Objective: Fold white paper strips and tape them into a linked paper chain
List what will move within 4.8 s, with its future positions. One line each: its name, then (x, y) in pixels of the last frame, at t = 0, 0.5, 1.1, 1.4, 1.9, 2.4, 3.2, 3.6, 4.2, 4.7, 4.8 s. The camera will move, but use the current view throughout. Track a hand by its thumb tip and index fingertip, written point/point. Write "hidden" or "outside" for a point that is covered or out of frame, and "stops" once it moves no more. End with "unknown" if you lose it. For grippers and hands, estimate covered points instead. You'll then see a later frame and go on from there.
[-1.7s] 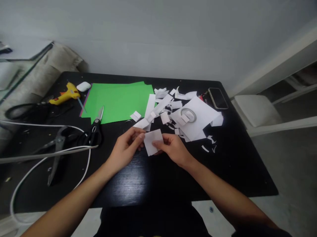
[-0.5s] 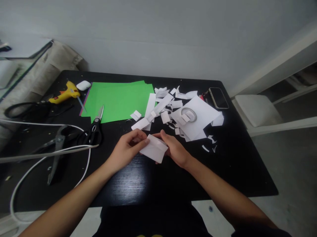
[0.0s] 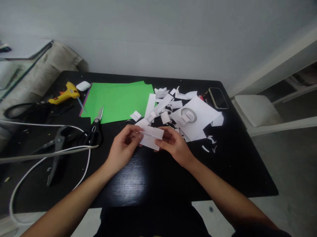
folded white paper square: (151, 138) (151, 145) (152, 145) (154, 144) (154, 149) (150, 139) (150, 140) (150, 141) (153, 149) (148, 156) (149, 156)
left hand: (144, 135)/(142, 132) (143, 137)/(147, 139) (148, 141)/(140, 131) (148, 142)/(143, 136) (148, 150)/(154, 144) (147, 146)/(149, 139) (146, 140)/(144, 139) (146, 138)/(139, 137) (150, 143)/(144, 135) (151, 147)/(148, 142) (152, 147)/(150, 144)
right hand: (153, 142)/(157, 131) (156, 136)/(156, 141) (148, 153)/(154, 134) (149, 150)/(154, 139) (153, 142)/(161, 135) (156, 138)/(162, 136) (153, 142)/(156, 139) (154, 140)/(165, 132) (149, 151)/(152, 147) (156, 152)/(155, 152) (153, 165)/(149, 165)

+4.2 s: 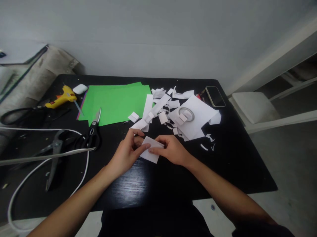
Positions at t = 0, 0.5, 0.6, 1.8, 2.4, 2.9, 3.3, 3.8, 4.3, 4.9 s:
folded white paper square: (152, 149) (147, 157) (147, 157) (148, 157) (147, 157) (146, 157) (146, 156) (148, 155) stops
left hand: (149, 143)/(142, 136) (150, 147)/(146, 143) (150, 148)/(148, 145) (145, 164)/(148, 156) (146, 165)/(148, 157) (145, 166)/(148, 156) (145, 166)/(148, 152) (146, 166)/(149, 154) (146, 166)/(150, 152) (145, 165)/(152, 154)
right hand: (148, 151)/(150, 148) (155, 153)/(154, 153) (152, 165)/(148, 166) (152, 162)/(147, 156) (153, 162)/(147, 158) (153, 162)/(145, 154) (153, 162)/(146, 153) (154, 161)/(149, 152) (155, 160)/(148, 152) (155, 165)/(146, 162)

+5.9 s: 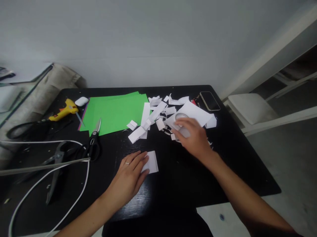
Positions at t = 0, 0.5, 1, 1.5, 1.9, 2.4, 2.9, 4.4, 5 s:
roll of white tape: (182, 120) (182, 120) (182, 120) (182, 120) (182, 120) (182, 120) (182, 120) (169, 135) (157, 138)
creased white paper strip: (173, 123) (173, 123) (173, 124) (174, 123) (179, 124) (161, 143) (160, 141) (154, 143) (154, 143)
left hand: (146, 170)/(150, 158) (132, 148)/(134, 144) (100, 135)/(100, 132) (88, 136)/(86, 134) (113, 134)/(114, 132) (139, 141)/(136, 131) (137, 139)/(136, 132) (139, 142)/(138, 133) (138, 139)/(140, 137)
right hand: (173, 130)/(172, 125) (178, 127)/(177, 118) (174, 131)/(176, 119) (180, 123)/(180, 121) (191, 116)/(189, 119) (162, 140)/(161, 134) (163, 140)/(163, 133) (176, 128)/(169, 122) (166, 143)/(162, 124)

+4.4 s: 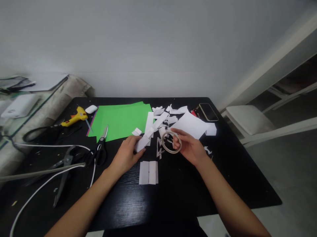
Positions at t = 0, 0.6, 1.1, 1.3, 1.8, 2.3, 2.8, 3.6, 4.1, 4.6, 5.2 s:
roll of white tape: (171, 142) (161, 145) (157, 156) (156, 156) (151, 153) (149, 155) (149, 155) (148, 154) (147, 152) (130, 137) (126, 140)
left hand: (143, 148)/(142, 140) (142, 146)/(144, 144) (138, 143)/(142, 140) (146, 149)/(151, 154) (154, 166)/(156, 165) (154, 167)/(155, 168) (154, 168)/(155, 168) (154, 166)/(155, 166) (153, 163)/(151, 163) (135, 144)/(136, 148) (142, 150)/(135, 145)
right hand: (178, 136)/(172, 130) (169, 150)/(166, 132) (165, 150)/(160, 144) (165, 151)/(160, 147) (160, 151)/(157, 144) (156, 158)/(156, 149) (156, 157)/(156, 147) (157, 157)/(156, 148) (156, 154)/(159, 145) (149, 182)/(143, 178) (149, 181)/(143, 179)

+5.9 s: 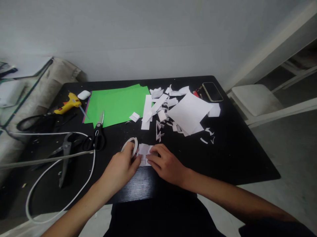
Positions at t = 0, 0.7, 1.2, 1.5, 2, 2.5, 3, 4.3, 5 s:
left hand: (139, 155)/(136, 154) (141, 155)/(135, 151) (140, 157)/(140, 151) (140, 165)/(142, 151) (142, 164)/(145, 153) (141, 160)/(144, 153) (141, 161)/(145, 154) (141, 161)/(141, 155) (140, 166)/(141, 153)
right hand: (149, 160)/(146, 160) (150, 161)/(144, 158) (150, 160)/(146, 157) (150, 160)/(145, 157) (151, 161)/(148, 157) (151, 162)/(146, 155) stops

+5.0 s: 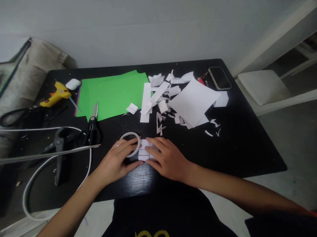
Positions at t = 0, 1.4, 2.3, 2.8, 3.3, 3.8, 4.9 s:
roll of white tape: (130, 145) (121, 125) (139, 135) (138, 135) (138, 132) (138, 132) (139, 137)
creased white paper strip: (144, 150) (153, 128) (146, 122) stops
left hand: (141, 161)/(141, 148) (126, 131)/(128, 136) (147, 143)/(146, 145) (147, 141)/(141, 140) (142, 135)/(144, 130) (142, 134)/(144, 134) (147, 137)/(145, 139)
right hand: (147, 160)/(145, 149) (157, 121)/(158, 117) (154, 130)/(147, 125) (153, 131)/(151, 133) (156, 132)/(151, 131) (155, 132)/(150, 132) (153, 133)/(149, 129)

